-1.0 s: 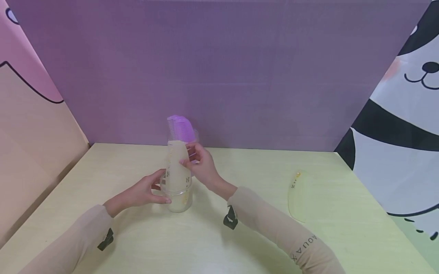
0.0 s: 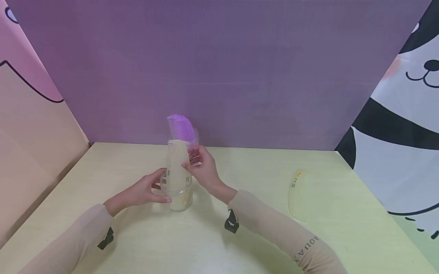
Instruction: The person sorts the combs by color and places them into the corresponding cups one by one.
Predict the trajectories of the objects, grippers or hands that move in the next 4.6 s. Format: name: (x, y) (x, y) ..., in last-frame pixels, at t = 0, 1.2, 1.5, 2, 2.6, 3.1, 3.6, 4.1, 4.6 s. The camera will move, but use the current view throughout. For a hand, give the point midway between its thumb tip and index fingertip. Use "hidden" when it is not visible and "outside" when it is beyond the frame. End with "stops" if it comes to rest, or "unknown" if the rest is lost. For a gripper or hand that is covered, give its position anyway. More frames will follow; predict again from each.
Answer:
right hand: (195, 157) (197, 160) (198, 160) (208, 157) (237, 159) (268, 161) (293, 164) (310, 166) (310, 170)

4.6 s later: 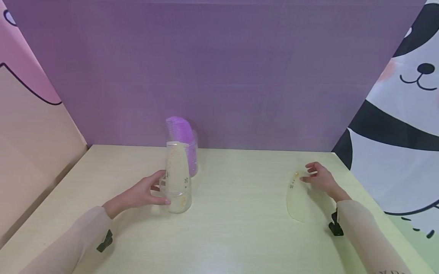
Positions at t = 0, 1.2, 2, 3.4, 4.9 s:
translucent cream comb with yellow print: (296, 196) (297, 196) (297, 196) (296, 192) (274, 177)
right hand: (308, 171) (304, 175) (304, 175) (307, 166) (283, 149)

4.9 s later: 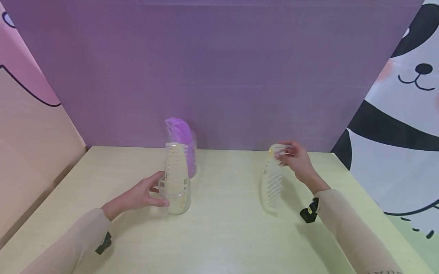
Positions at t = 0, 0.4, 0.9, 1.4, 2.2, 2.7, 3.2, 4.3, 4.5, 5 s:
translucent cream comb with yellow print: (272, 177) (259, 174) (245, 169) (231, 162) (207, 146) (194, 139) (180, 153) (174, 174) stops
right hand: (282, 149) (269, 146) (255, 143) (242, 138) (225, 123) (214, 115) (202, 126) (190, 150) stops

